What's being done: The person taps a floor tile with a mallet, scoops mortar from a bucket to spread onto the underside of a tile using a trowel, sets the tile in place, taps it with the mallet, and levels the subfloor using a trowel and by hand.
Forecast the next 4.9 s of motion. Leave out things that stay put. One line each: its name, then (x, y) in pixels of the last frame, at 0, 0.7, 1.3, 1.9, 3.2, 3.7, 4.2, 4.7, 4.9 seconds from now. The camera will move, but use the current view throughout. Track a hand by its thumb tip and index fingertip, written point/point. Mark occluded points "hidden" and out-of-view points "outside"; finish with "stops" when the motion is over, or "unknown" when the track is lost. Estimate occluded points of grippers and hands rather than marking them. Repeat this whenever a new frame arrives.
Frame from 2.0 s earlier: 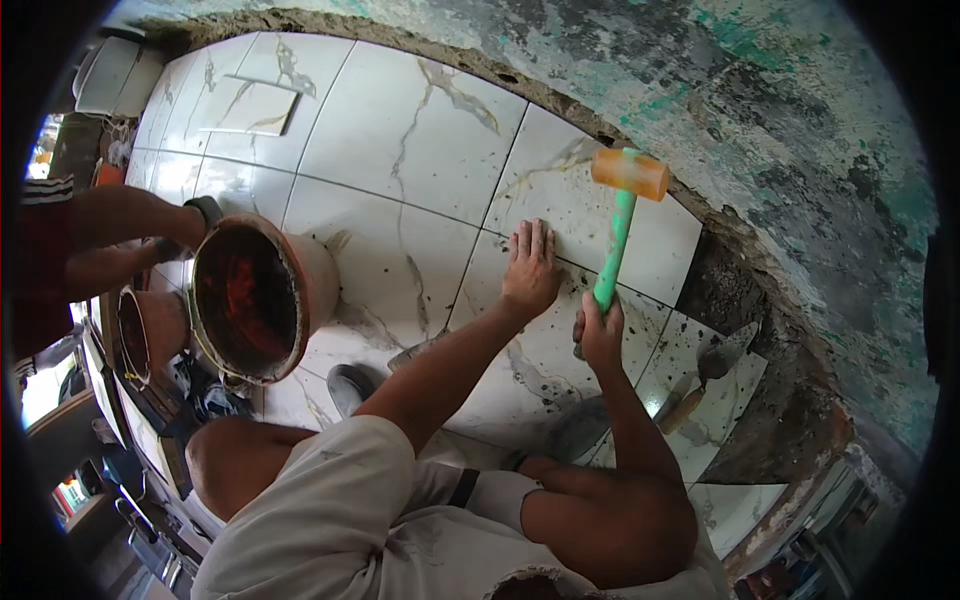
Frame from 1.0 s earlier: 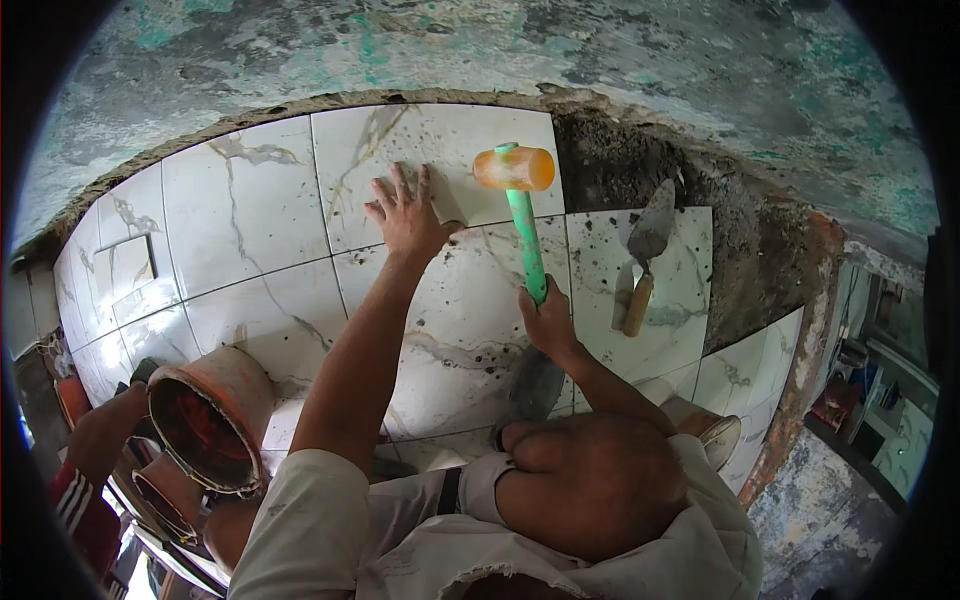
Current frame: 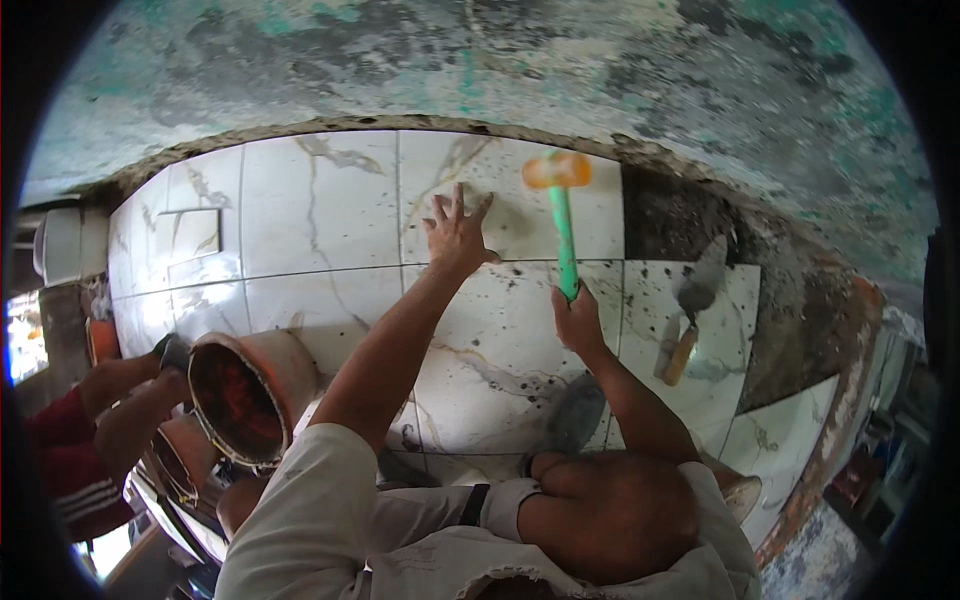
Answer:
orange mallet with green handle: (561, 210) (478, 196) (525, 210) (535, 201) (572, 234) (585, 240) (583, 229) (554, 222) (555, 205)
left hand: (497, 265)/(486, 196) (471, 262)/(430, 195) (487, 257)/(463, 173) (484, 258)/(462, 173) (480, 257)/(462, 172) (479, 256)/(461, 172) (498, 262)/(476, 198) stops
right hand: (555, 287)/(563, 289) (495, 274)/(511, 272) (535, 290)/(548, 291) (553, 276)/(566, 272) (601, 307)/(619, 290) (608, 315)/(626, 302) (586, 301)/(599, 294) (569, 290)/(582, 286) (567, 285)/(580, 281)

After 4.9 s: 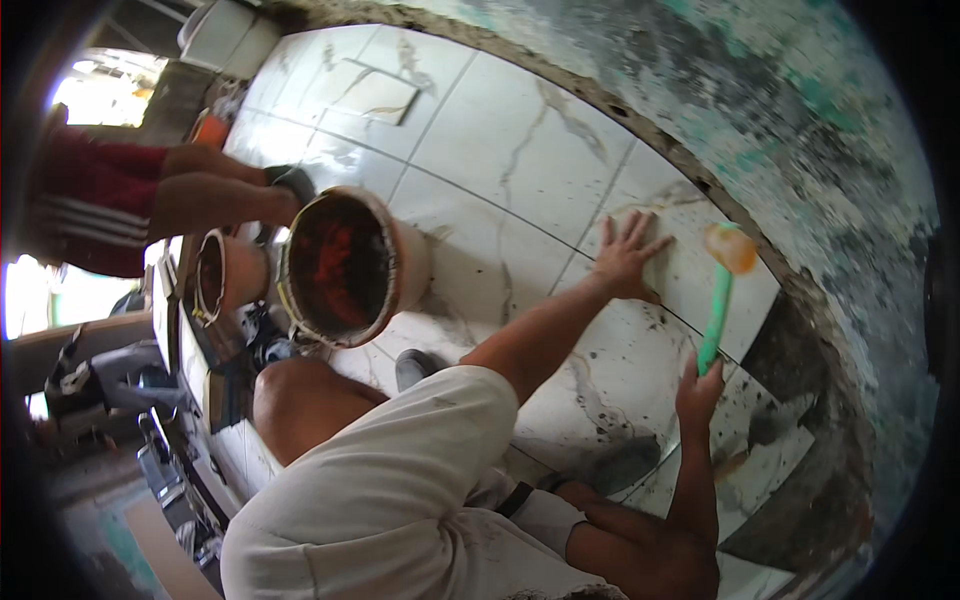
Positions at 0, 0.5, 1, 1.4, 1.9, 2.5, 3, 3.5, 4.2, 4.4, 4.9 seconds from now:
orange mallet with green handle: (722, 288) (706, 284) (669, 280) (676, 296) (680, 298) (683, 237) (684, 247) (700, 261) (722, 327) (721, 326) (718, 343)
left hand: (653, 307)/(669, 237) (628, 288)/(603, 232) (618, 303)/(591, 247) (615, 311)/(598, 245) (611, 265)/(597, 236) (617, 272)/(627, 188) (615, 270)/(626, 186) (612, 269)/(625, 183) (665, 303)/(675, 218) unknown
right hand: (692, 357)/(701, 360) (677, 358)/(688, 354) (661, 352)/(691, 328) (670, 371)/(695, 355) (672, 369)/(682, 362) (678, 309)/(692, 308) (669, 320)/(683, 322) (686, 338)/(699, 340) (696, 384)/(716, 381) (696, 392)/(714, 389) (693, 404)/(716, 397)

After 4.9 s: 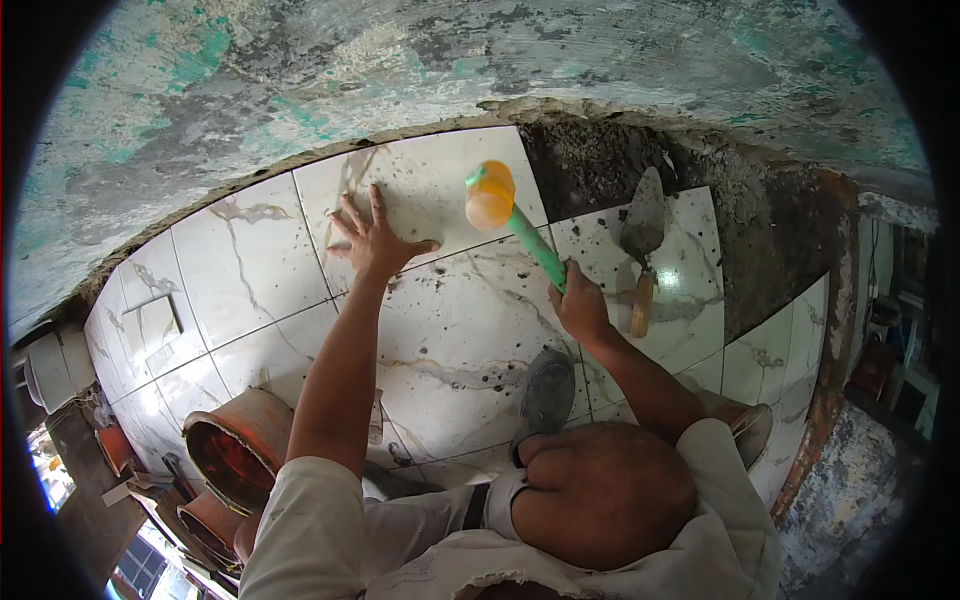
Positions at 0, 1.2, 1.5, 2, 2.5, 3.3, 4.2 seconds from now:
orange mallet with green handle: (518, 223) (457, 221) (440, 227) (406, 224) (424, 204) (420, 212) (436, 218)
right hand: (551, 288)/(565, 262) (502, 277)/(512, 265) (482, 293)/(494, 279) (450, 283)/(463, 276) (459, 281)/(474, 275) (472, 265)/(487, 252) (488, 277)/(504, 257)

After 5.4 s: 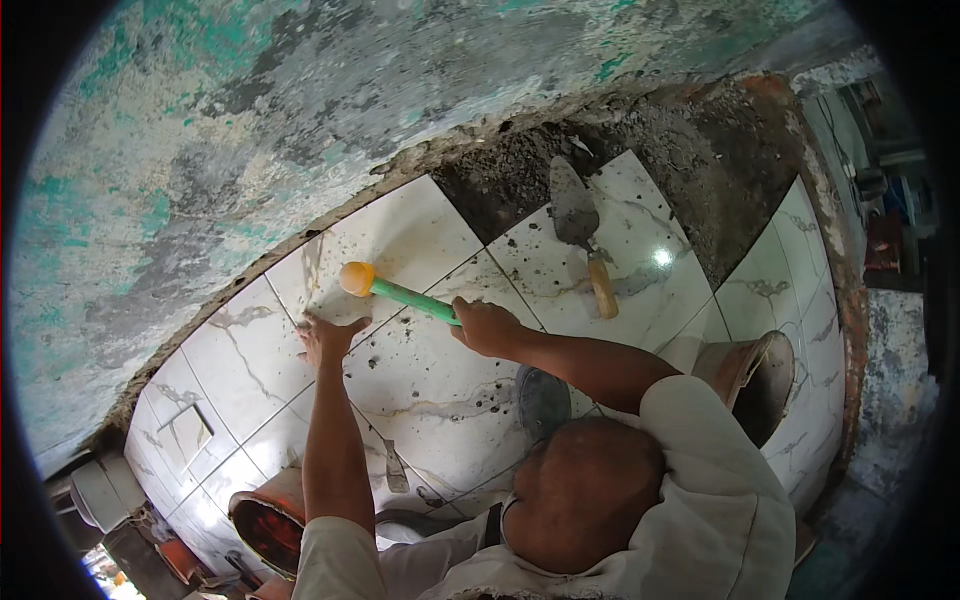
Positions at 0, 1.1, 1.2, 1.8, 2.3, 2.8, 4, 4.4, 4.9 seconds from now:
orange mallet with green handle: (390, 291) (464, 411) (464, 411) (464, 411) (464, 411) (464, 411) (464, 411) (456, 407) (348, 319)
wooden-handled pointed trowel: (582, 235) (557, 232) (525, 247) (494, 233) (566, 208) (594, 202) (572, 201) stops
left hand: (367, 324)/(302, 312) (393, 365)/(357, 346) unknown
right hand: (457, 331)/(465, 314) (572, 263)/(584, 250) (549, 261)/(558, 253) (507, 235)/(516, 225) (578, 216)/(583, 228) (602, 214)/(614, 203) (426, 230)/(440, 205) (483, 408)/(470, 390) (347, 315)/(372, 332)

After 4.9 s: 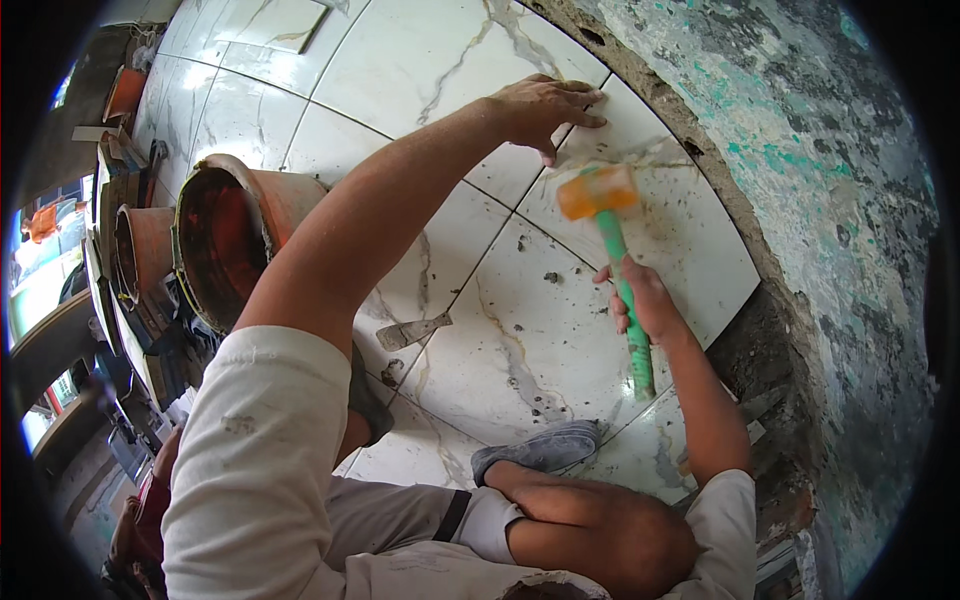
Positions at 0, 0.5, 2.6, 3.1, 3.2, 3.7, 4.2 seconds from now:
orange mallet with green handle: (614, 243) (648, 258) (514, 388) stops
white marbled tile with brown underside: (648, 211) (648, 211) (666, 229) (672, 231) (674, 235) (693, 281) (669, 592)
left hand: (547, 159)/(607, 127) (565, 163)/(608, 131) (589, 256)/(615, 160) (599, 230)/(588, 143) (601, 226)/(585, 141) (566, 194)/(570, 156) (475, 453)/(511, 437)
right hand: (627, 251)/(602, 276) (649, 280)/(631, 296) (714, 306)/(722, 314) (731, 291)/(723, 303) (742, 294)/(728, 306) (755, 385)/(740, 359) (784, 467)/(781, 439)

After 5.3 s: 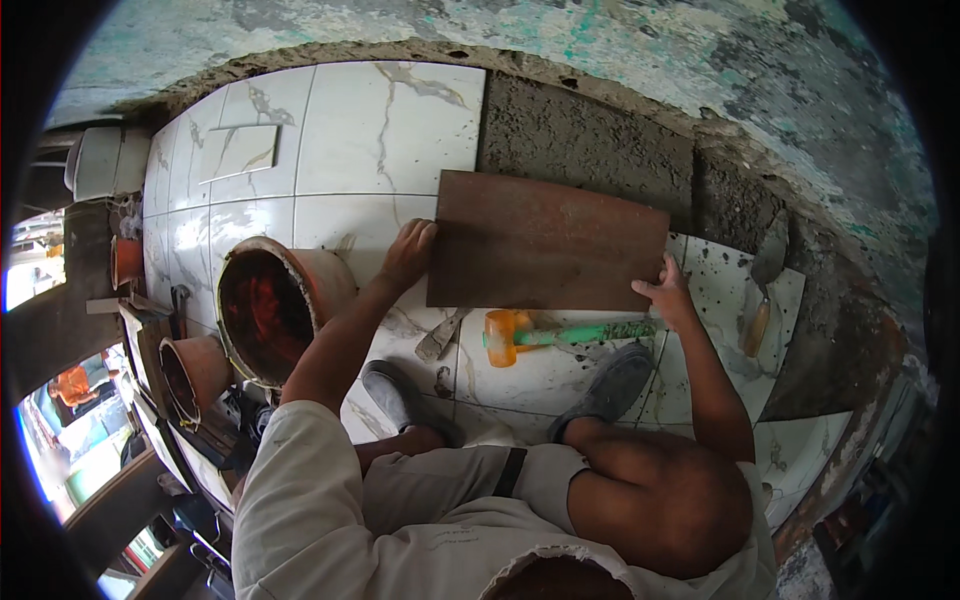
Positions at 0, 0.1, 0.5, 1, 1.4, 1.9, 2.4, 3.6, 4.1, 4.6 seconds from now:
white marbled tile with brown underside: (549, 243) (547, 245) (542, 262) (538, 246) (535, 255) stops
left hand: (430, 242)/(435, 224) (431, 245)/(435, 229) (430, 265)/(428, 253) (429, 247)/(422, 234) (429, 266)/(420, 249) (423, 303)/(428, 270) (173, 456)/(159, 418) (428, 254)/(450, 215) (203, 395)/(199, 382) (190, 275)/(158, 236)
right hand: (636, 281)/(661, 251) (633, 289)/(658, 260) (625, 303)/(651, 272) (629, 289)/(651, 271) (631, 293)/(652, 271) (646, 308)/(672, 283) (709, 413)/(742, 395) (721, 454)/(729, 446) (743, 268)/(766, 252) (751, 293)/(763, 301)

